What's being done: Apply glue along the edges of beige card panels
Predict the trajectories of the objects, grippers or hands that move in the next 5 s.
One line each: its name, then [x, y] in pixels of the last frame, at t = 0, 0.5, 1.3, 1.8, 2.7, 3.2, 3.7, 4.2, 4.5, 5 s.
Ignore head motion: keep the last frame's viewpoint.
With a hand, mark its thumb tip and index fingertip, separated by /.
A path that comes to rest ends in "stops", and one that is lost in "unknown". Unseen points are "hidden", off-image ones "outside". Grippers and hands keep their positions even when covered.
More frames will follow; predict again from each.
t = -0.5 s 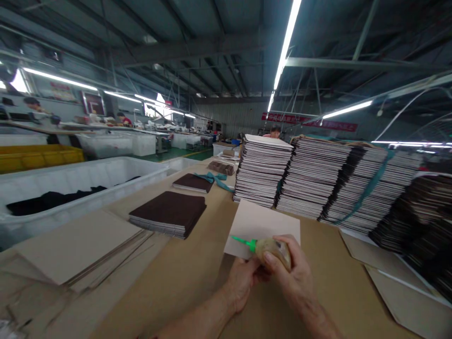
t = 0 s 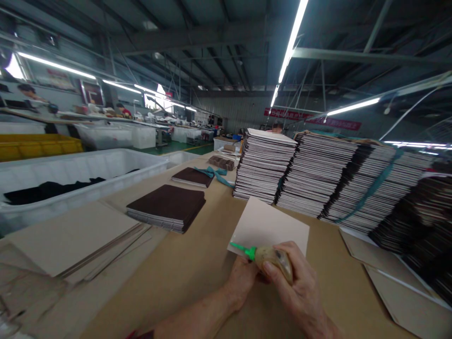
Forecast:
beige card panel: [270, 234] [274, 236] [276, 237] [275, 238] [273, 238] [276, 238] [275, 239] [276, 243] stops
glue bottle with green nozzle: [270, 261] [278, 260] [283, 260] [279, 267] [270, 276] [280, 265] [279, 273] [291, 256] [287, 259] [286, 253]
left hand: [270, 258]/[272, 258] [274, 260]/[276, 263] [274, 260]/[275, 265] [274, 261]/[276, 268] [270, 258]/[271, 264] [275, 262]/[278, 271] [274, 261]/[276, 265] [272, 261]/[275, 263] stops
right hand: [270, 262]/[273, 255] [276, 265]/[277, 258] [283, 263]/[284, 254] [279, 266]/[278, 258] [271, 278]/[271, 267] [278, 271]/[279, 261] [276, 276]/[278, 265] [288, 257]/[291, 247] [286, 259]/[287, 248] [284, 256]/[285, 249]

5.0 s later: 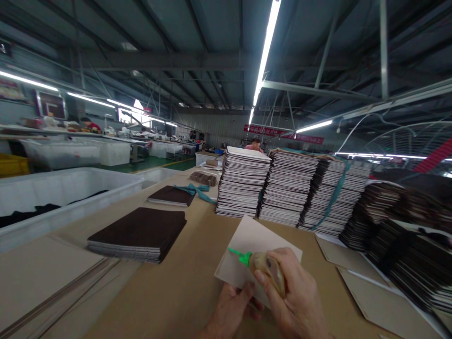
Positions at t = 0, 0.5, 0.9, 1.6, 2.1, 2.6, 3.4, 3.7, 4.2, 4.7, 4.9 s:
glue bottle with green nozzle: [266, 269] [287, 243] [289, 243] [286, 249] [300, 249] [311, 260] [332, 271] [338, 276] [352, 285] [348, 289] [350, 289]
right hand: [264, 273]/[265, 265] [283, 243]/[287, 235] [286, 242]/[289, 235] [283, 247]/[286, 240] [295, 247]/[298, 242] [309, 258]/[312, 254] [332, 271]/[334, 272] [337, 274]/[340, 274] [345, 279]/[350, 281] [343, 284]/[347, 287] [344, 286]/[349, 289]

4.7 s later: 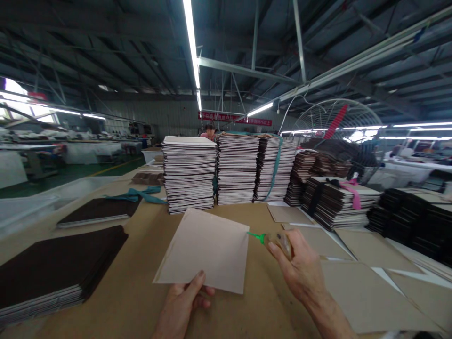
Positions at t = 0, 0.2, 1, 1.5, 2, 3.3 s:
glue bottle with green nozzle: [278, 245] [280, 244] [277, 268] [277, 277] [279, 268] [278, 292]
right hand: [274, 243]/[278, 243] [275, 244]/[279, 244] [273, 268]/[277, 268] [274, 279]/[275, 274] [276, 269]/[279, 264] [275, 302]/[275, 294]

